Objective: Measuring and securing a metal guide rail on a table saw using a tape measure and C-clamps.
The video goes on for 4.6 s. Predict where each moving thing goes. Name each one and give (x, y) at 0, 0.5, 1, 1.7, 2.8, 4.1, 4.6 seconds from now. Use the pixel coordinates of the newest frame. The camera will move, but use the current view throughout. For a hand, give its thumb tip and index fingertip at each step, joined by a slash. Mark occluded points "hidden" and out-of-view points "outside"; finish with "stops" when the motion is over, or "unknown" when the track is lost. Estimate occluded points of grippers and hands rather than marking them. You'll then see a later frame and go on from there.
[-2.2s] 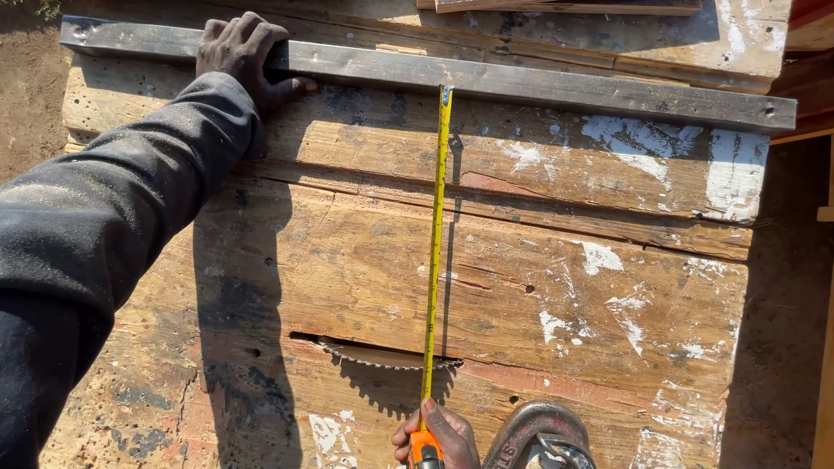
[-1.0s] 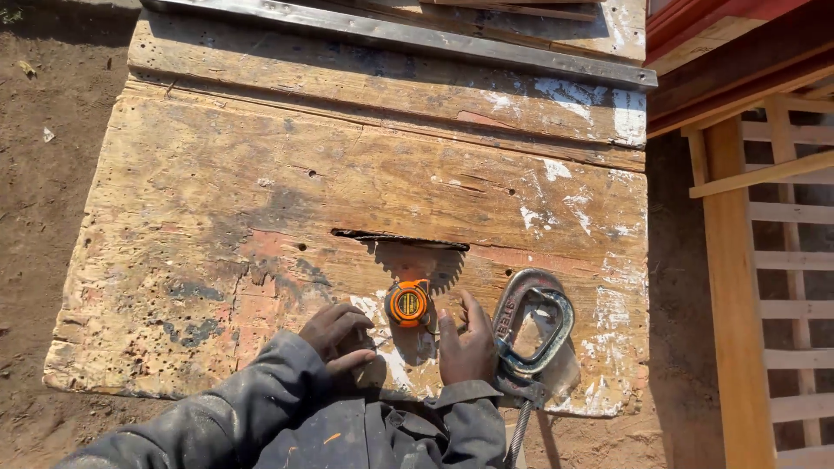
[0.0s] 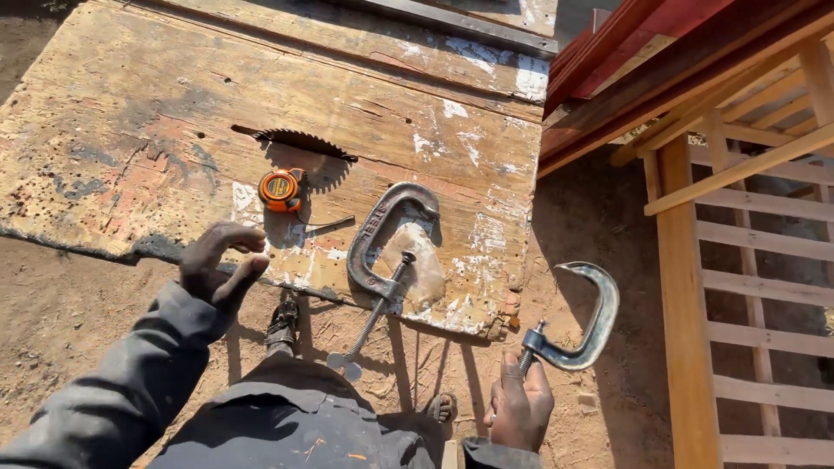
smaller C-clamp with sliding bar handle: (581, 320) (533, 365) (585, 256) (622, 118) (547, 67) (542, 36) (542, 36)
left hand: (260, 264)/(256, 245) (570, 299)/(557, 288) (606, 171)/(595, 167) (602, 48)/(611, 78) (550, 69)/(546, 88) (551, 29)/(540, 47) (550, 29)/(547, 45)
right hand: (514, 335)/(507, 335) (659, 426)/(620, 421) (692, 237)/(663, 232) (726, 7)/(713, 21) outside outside outside

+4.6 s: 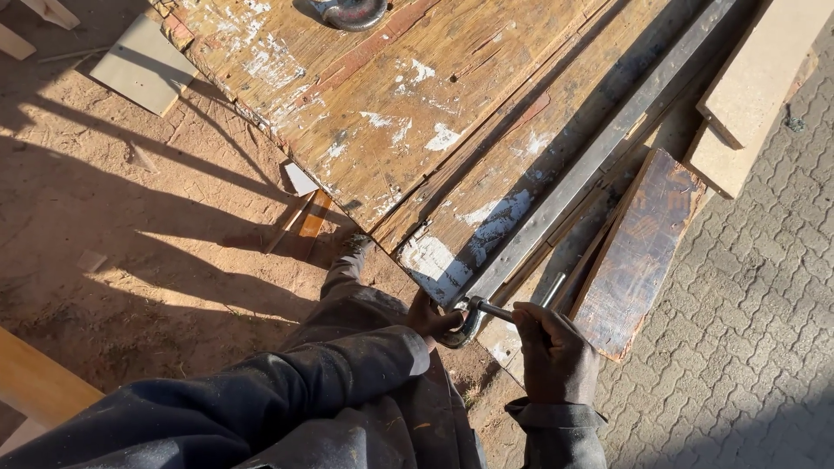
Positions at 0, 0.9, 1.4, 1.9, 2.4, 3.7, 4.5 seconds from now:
right hand: (517, 317)/(522, 301) (505, 333)/(504, 306) (503, 327)/(506, 309) (504, 338)/(512, 320) (498, 328)/(495, 313) (484, 361)/(497, 332) (488, 310)/(506, 342)

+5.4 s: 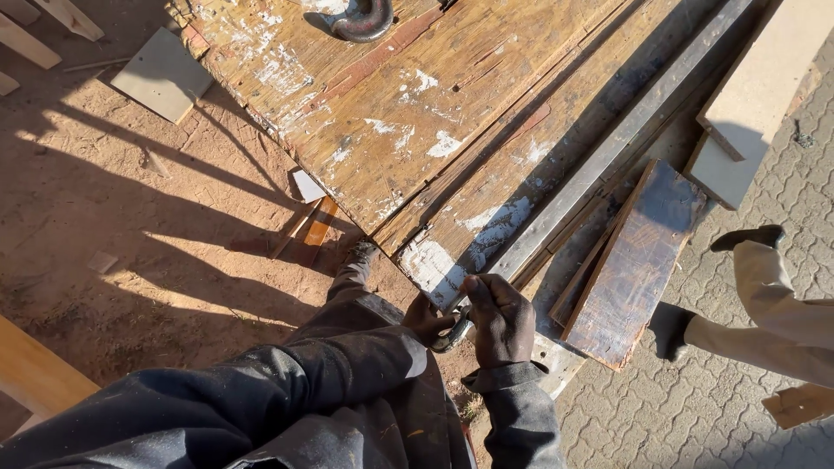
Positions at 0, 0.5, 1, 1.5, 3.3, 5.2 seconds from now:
smaller C-clamp with sliding bar handle: (455, 330) (456, 330) (451, 332) (448, 304) stops
left hand: (470, 316)/(457, 289) (455, 317)/(443, 300) (464, 319)/(454, 294) (375, 283)/(385, 275) outside outside
right hand: (469, 274)/(460, 287) (495, 263)/(483, 278) (499, 272)/(482, 277) (523, 265)/(522, 264) (290, 119)/(324, 125) unknown

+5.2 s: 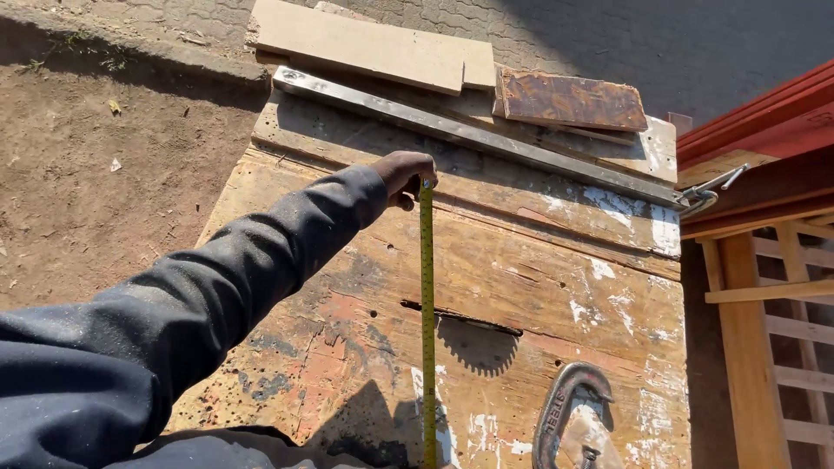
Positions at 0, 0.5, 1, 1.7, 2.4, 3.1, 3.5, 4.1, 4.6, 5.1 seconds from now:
orange tape measure: hidden hidden (430, 412) (419, 414) (418, 415) (417, 409) stops
metal guide rail: (480, 137) (475, 144) (472, 152) stops
left hand: (432, 173)/(430, 175) (306, 67)/(288, 74) (293, 79)/(267, 99) (284, 82)/(269, 84) (287, 84)/(271, 81) (289, 84)/(284, 80) stops

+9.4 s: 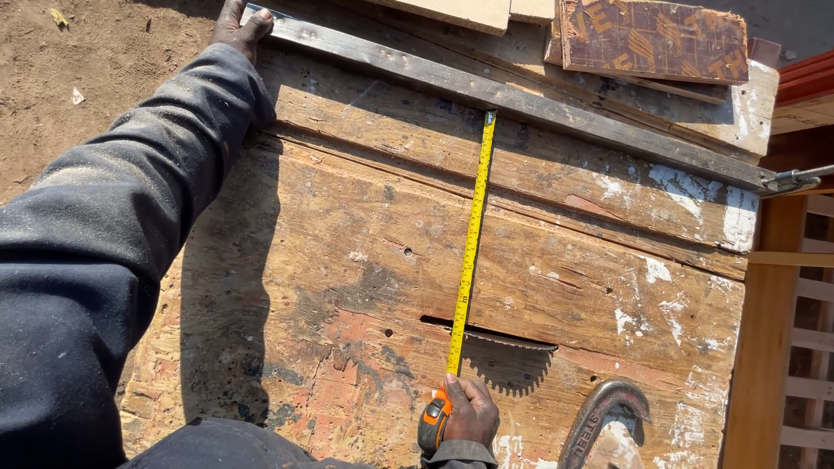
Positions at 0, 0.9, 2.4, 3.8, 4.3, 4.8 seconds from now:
orange tape measure: (434, 419) (492, 446) (548, 432) (500, 429) stops
large C-clamp marked STEEL: (603, 419) (603, 419) (603, 419) (603, 419) (468, 332) (271, 206)
metal guide rail: (506, 98) (511, 101) (509, 106) (507, 97) (500, 87) (437, 46)
left hand: (267, 13)/outside (266, 14)/(258, 21) (243, 8)/(227, 21) (272, 12)/(257, 29) (286, 15)/(267, 10) outside/(254, 22)
right hand: (450, 376)/(444, 382) (502, 398)/(485, 405) (550, 393)/(537, 406) unknown

